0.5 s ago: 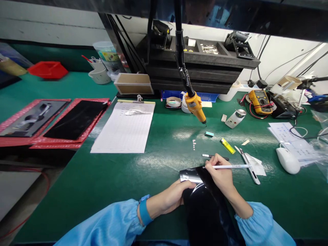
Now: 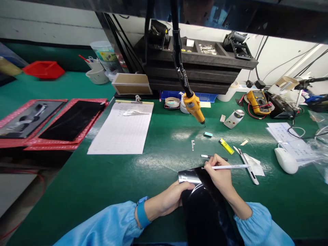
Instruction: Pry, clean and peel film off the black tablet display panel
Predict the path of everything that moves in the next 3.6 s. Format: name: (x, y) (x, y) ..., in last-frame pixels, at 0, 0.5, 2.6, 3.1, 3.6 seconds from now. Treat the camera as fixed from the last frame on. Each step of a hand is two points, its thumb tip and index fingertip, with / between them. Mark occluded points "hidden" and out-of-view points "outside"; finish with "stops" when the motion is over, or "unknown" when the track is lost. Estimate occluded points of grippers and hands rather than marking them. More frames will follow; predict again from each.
black tablet display panel: (206, 207) (206, 207) (195, 176) (186, 171) (177, 155)
white stylus pen: (227, 167) (227, 166) (221, 152) (218, 152) (218, 152)
left hand: (198, 188)/(198, 184) (198, 188)/(198, 184) (170, 145)/(177, 151) unknown
right hand: (201, 158)/(209, 168) (201, 158)/(210, 168) (225, 147)/(220, 143) (198, 182)/(188, 171) (191, 164)/(192, 166)

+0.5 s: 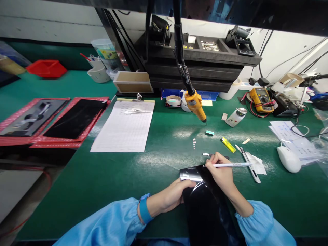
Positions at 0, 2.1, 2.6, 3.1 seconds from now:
black tablet display panel: (208, 205) (196, 174) (188, 169) (179, 153)
white stylus pen: (228, 165) (223, 151) (219, 150) (219, 150)
left hand: (199, 186)/(199, 182) (172, 143)/(178, 149) unknown
right hand: (203, 157)/(211, 166) (227, 145)/(222, 141) (199, 180)/(190, 169) (193, 162)/(194, 164)

